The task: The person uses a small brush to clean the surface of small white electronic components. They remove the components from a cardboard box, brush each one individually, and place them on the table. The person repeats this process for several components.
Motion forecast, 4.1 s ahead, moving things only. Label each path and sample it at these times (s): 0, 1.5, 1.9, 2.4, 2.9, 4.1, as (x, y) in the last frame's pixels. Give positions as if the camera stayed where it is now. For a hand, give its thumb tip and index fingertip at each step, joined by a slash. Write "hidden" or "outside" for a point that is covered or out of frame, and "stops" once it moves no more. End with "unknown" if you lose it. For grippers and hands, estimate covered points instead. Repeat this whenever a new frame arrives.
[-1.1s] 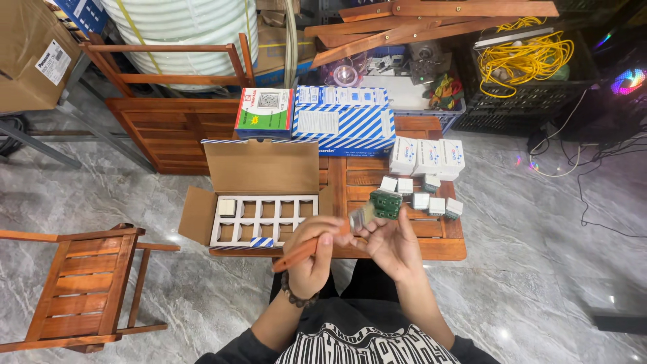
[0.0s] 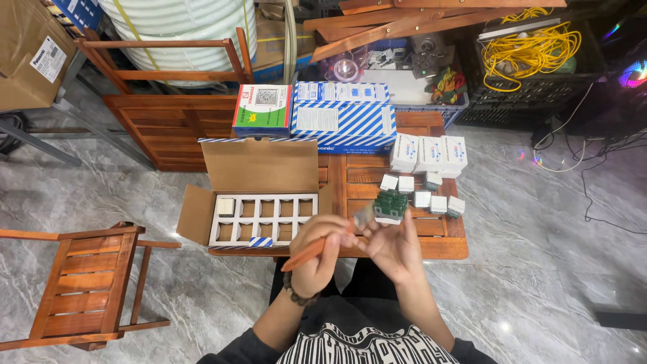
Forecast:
orange-handled brush: (329, 241) (327, 251) (348, 269) (363, 282) (361, 279) (343, 249)
white and green switch module: (389, 207) (400, 229) (396, 239) (390, 237) (387, 236) (384, 245)
left hand: (334, 231)/(347, 241) (333, 244)/(343, 253) (369, 267)/(373, 271) (379, 278)/(377, 277) (379, 270)/(377, 268) (365, 233)/(356, 251)
right hand: (410, 210)/(376, 212) (409, 226)/(383, 220) (433, 218)/(388, 227) (437, 232)/(383, 228) (425, 239)/(377, 231) (406, 232)/(378, 236)

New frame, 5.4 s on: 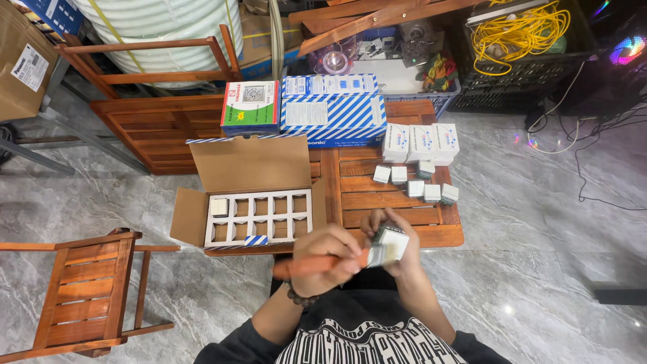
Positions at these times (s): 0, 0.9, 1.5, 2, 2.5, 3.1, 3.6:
orange-handled brush: (332, 263) (359, 282) (352, 277) (334, 244) (322, 222) (356, 235) (307, 239)
white and green switch module: (390, 242) (388, 237) (389, 236) (392, 235) (390, 242) (378, 238) (370, 221)
left hand: (362, 252)/(355, 263) (383, 272)/(358, 274) (377, 278)/(369, 272) (363, 237)/(353, 249) (345, 208)/(329, 227) (373, 258)/(367, 221) (291, 218)/(323, 201)
right hand: (387, 208)/(379, 228) (399, 205)/(384, 224) (406, 206)/(387, 225) (420, 217)/(388, 226) (417, 216)/(389, 228) (414, 206)/(363, 213) (381, 222)/(365, 216)

